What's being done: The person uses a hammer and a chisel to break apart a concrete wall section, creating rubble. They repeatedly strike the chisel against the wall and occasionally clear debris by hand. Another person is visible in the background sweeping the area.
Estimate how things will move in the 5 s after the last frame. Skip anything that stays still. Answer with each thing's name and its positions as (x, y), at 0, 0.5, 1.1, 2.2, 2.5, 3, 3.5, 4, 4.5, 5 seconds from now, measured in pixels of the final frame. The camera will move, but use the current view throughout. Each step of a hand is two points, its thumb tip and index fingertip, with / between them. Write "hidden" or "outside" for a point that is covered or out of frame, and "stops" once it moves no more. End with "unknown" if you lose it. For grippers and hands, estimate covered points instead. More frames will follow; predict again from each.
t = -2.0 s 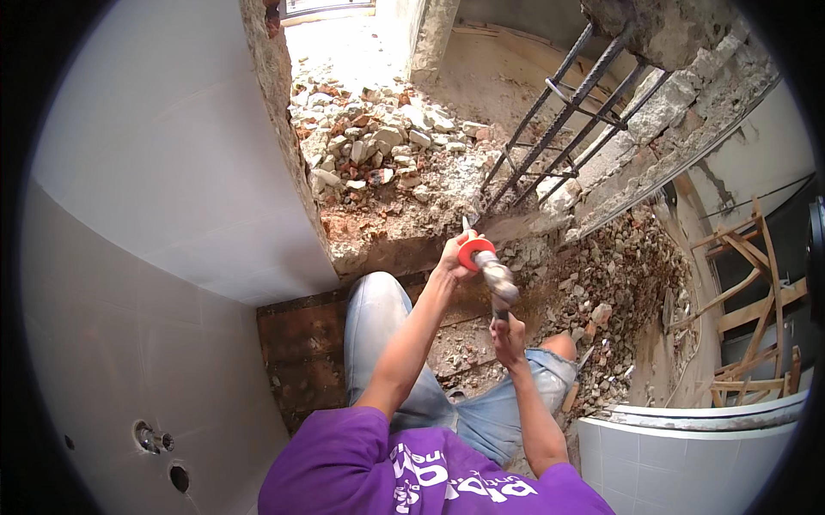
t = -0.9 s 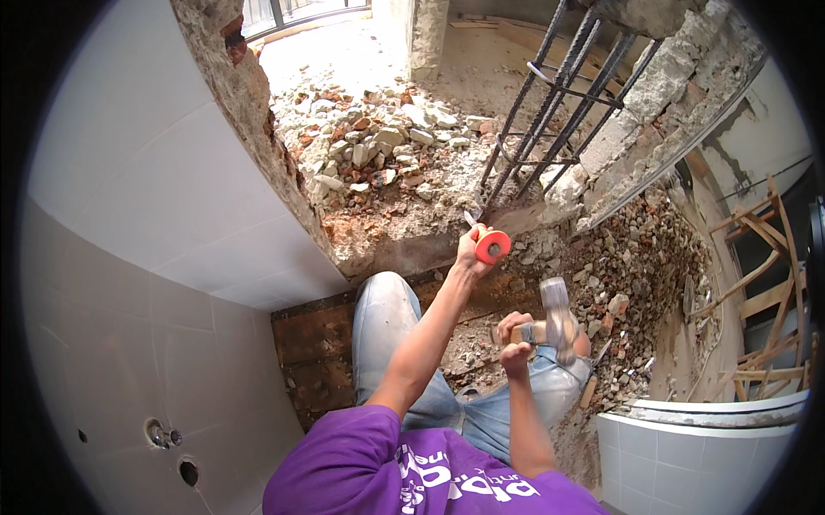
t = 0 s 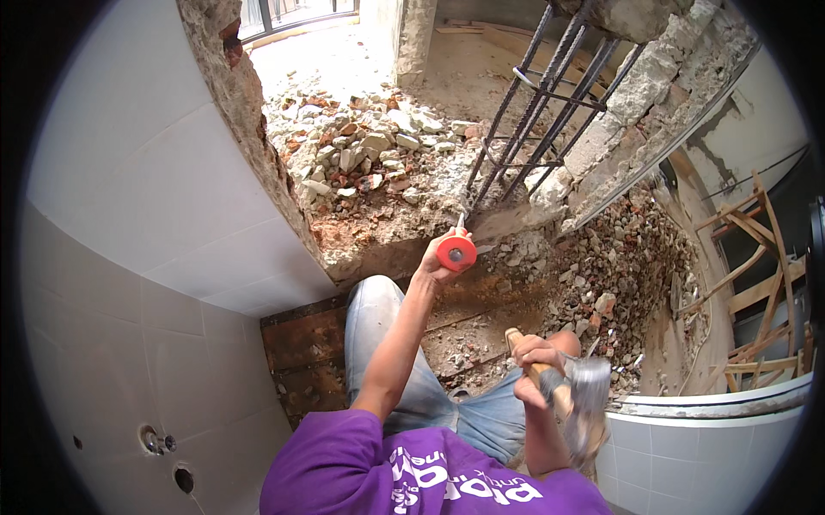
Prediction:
chisel with red hand guard: (456, 246) (435, 237) (421, 239) (481, 61) (480, 65) (479, 64) (516, 73) (505, 69) (493, 61) (490, 55)
wooden-handled hammer: (554, 384) (498, 314) (470, 346) (435, 351) (434, 351) (445, 335) (503, 361) (513, 261) (616, 370) (491, 261)
left hand: (455, 228)/(463, 232) (432, 222)/(437, 226) (420, 221)/(423, 226) (502, 58)/(503, 38) (497, 74)/(502, 54) (498, 69)/(498, 58) (533, 82)/(537, 63) (522, 74)/(519, 64) (513, 68)/(506, 65) (513, 67)/(511, 52)
right hand: (536, 411)/(527, 357) (496, 332)/(499, 336) (469, 356)/(456, 376) (421, 362)/(424, 367) (421, 362)/(426, 360) (429, 344)/(434, 344) (498, 354)/(491, 358) (528, 255)/(515, 249) (631, 367)/(624, 364) (495, 249)/(488, 259)

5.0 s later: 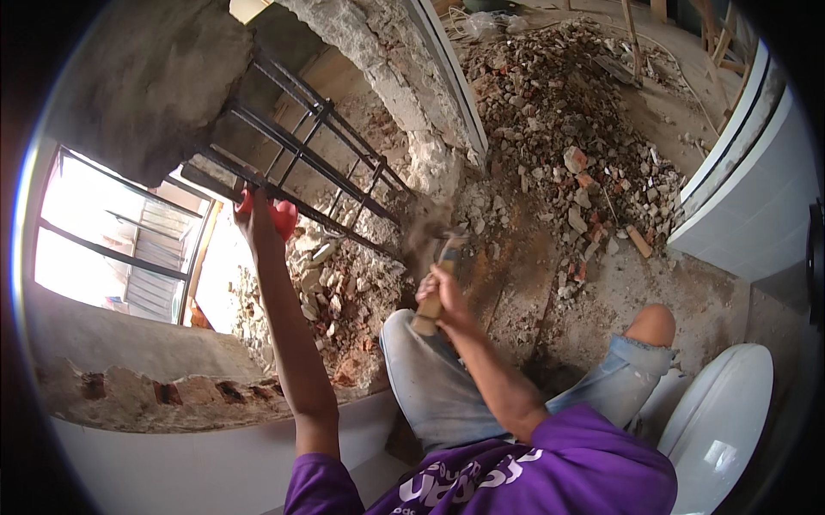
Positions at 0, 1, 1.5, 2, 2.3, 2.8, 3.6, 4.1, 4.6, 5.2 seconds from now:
wooden-handled hammer: (440, 277) (526, 278) (418, 263) (705, 234) (419, 270) (643, 261) (550, 256) (616, 247) (472, 257) (443, 267)
right hand: (432, 266)/(436, 278) (523, 263)/(527, 273) (414, 258)/(414, 267) (700, 214)/(691, 225) (413, 252)/(410, 267) (631, 245)/(625, 250) (550, 240)/(538, 246) (610, 236)/(605, 245) (455, 273)/(461, 279) (433, 286)/(434, 286)

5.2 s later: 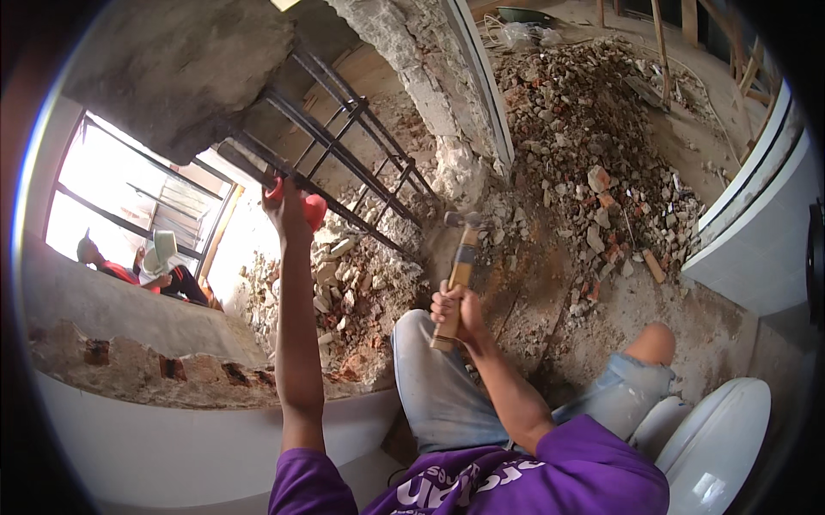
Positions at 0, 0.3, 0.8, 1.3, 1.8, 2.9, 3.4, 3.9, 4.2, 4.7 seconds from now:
chisel with red hand guard: (276, 191) (284, 190) (412, 291) (468, 251) (493, 258) (455, 234) (464, 224) (463, 226) (462, 215) (462, 222)
wooden-handled hammer: (459, 273) (530, 252) (559, 298) (557, 296) (560, 292) (604, 301) (549, 309) (680, 332) (493, 271) (711, 316)
left hand: (288, 174)/(283, 163) (292, 174)/(291, 174) (424, 276)/(425, 288) (469, 232)/(472, 240) (490, 237)/(494, 244) (438, 218)/(454, 214) (446, 210)/(460, 207) (445, 208)/(459, 208) (444, 201)/(465, 200) (441, 208)/(458, 207)
right hand: (448, 291)/(448, 291) (507, 298)/(509, 294) (537, 317)/(539, 318) (538, 312)/(538, 315) (542, 311)/(543, 314) (609, 329)/(577, 308) (528, 311)/(513, 307) (705, 374)/(650, 311) (497, 289)/(491, 310) (731, 374)/(707, 289)

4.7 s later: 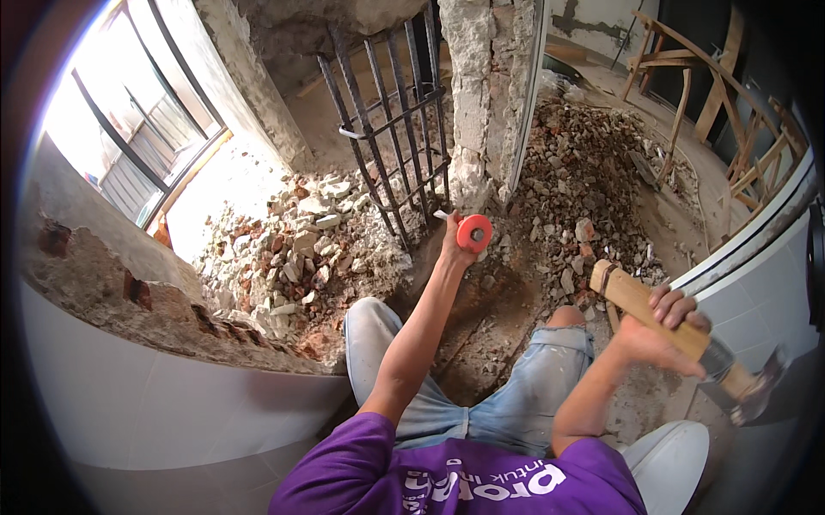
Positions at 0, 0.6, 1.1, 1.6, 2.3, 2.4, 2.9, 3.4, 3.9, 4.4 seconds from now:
chisel with red hand guard: (467, 229) (470, 225) (466, 225) (448, 207) (460, 205) (462, 206) (441, 205) (454, 206) (474, 231) (455, 232)
wooden-handled hammer: (690, 340) (669, 325) (579, 277) (505, 264) (530, 254) (602, 241) (499, 252) (500, 252) (638, 269) (567, 303)
left hand: (452, 210)/(468, 214) (455, 207)/(467, 213) (449, 209)/(465, 212) (439, 189)/(446, 186) (446, 190)/(456, 187) (449, 192)/(457, 189) (424, 194)/(433, 189) (446, 188)/(457, 186) (482, 223)/(486, 231) (445, 214)/(454, 218)
right hand: (698, 387)/(692, 318) (677, 356)/(645, 302) (597, 293)/(556, 292) (517, 265)/(500, 292) (546, 259)/(522, 279) (625, 257)/(575, 248) (508, 261)/(502, 285) (525, 261)/(510, 266) (661, 283)/(610, 266) (576, 325)/(545, 309)

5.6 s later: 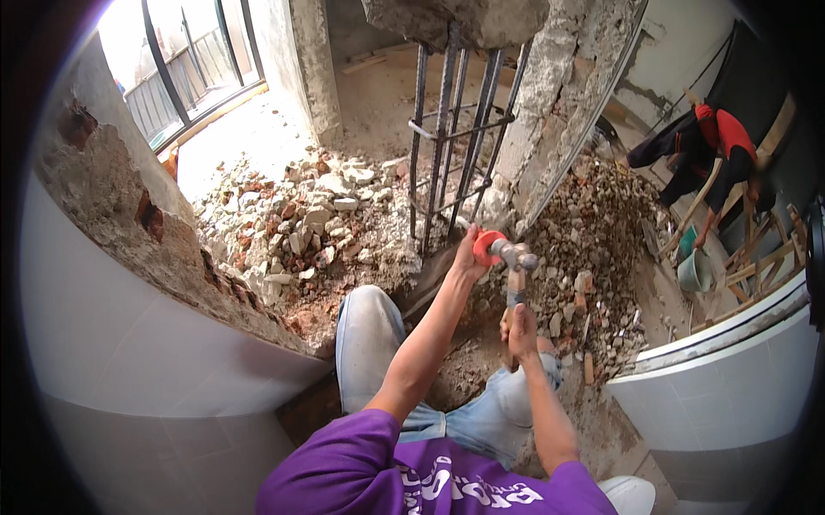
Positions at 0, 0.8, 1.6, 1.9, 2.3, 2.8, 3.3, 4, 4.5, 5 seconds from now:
chisel with red hand guard: (483, 242) (506, 259) (466, 313) (468, 297) (430, 279) (435, 327) (451, 357) (444, 339) (447, 355) (442, 357)
wooden-handled hammer: (516, 299) (531, 322) (511, 384) (513, 387) (512, 384) (504, 385) (497, 384) (471, 384) (484, 381) (496, 382)
left hand: (473, 224)/(485, 228) (501, 245)/(512, 249) (461, 294)/(468, 299) (463, 283)/(469, 285) (421, 262)/(428, 265) (433, 311)/(439, 314) (452, 343)/(455, 352) (444, 326)/(451, 331) (448, 343)/(456, 346) (444, 344)/(451, 348)
right hand: (519, 305)/(507, 324) (536, 330)/(513, 344) (521, 395)/(490, 400) (522, 394)/(491, 402) (522, 391)/(492, 399) (520, 391)/(486, 404) (513, 390)/(481, 399) (475, 401)/(463, 406) (488, 393)/(471, 398) (485, 393)/(480, 401)

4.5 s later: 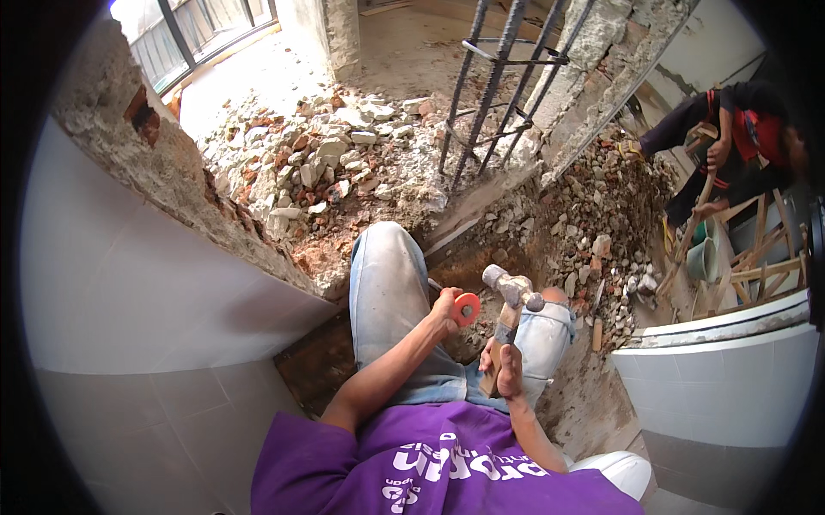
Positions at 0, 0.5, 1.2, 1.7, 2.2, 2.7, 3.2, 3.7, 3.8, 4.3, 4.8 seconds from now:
chisel with red hand guard: (458, 303) (452, 305) (453, 303) (463, 299) (455, 304) (450, 310) (446, 308) (452, 292) (472, 261) (609, 51) (602, 1)
wooden-handled hammer: (504, 332) (516, 334) (521, 329) (522, 326) (514, 324) (506, 315) (497, 330) (494, 321) (514, 311) (634, 274) (737, 297)
left hand: (460, 289)/(467, 294) (455, 291)/(462, 296) (457, 293)/(464, 297) (462, 284)/(467, 294) (462, 288)/(469, 297) (447, 295)/(463, 302) (442, 293)/(455, 299) (449, 282)/(453, 281) (465, 245)/(476, 254) (586, 13)/(613, 34) outside
right hand: (509, 346)/(488, 351) (504, 345)/(498, 354) (505, 342)/(501, 348) (507, 339)/(504, 341) (497, 341)/(493, 342) (492, 329)/(490, 336) (492, 324)/(497, 332) (492, 318)/(489, 330) (515, 314)/(505, 320) (637, 305)/(605, 265) (731, 335)/(715, 251)

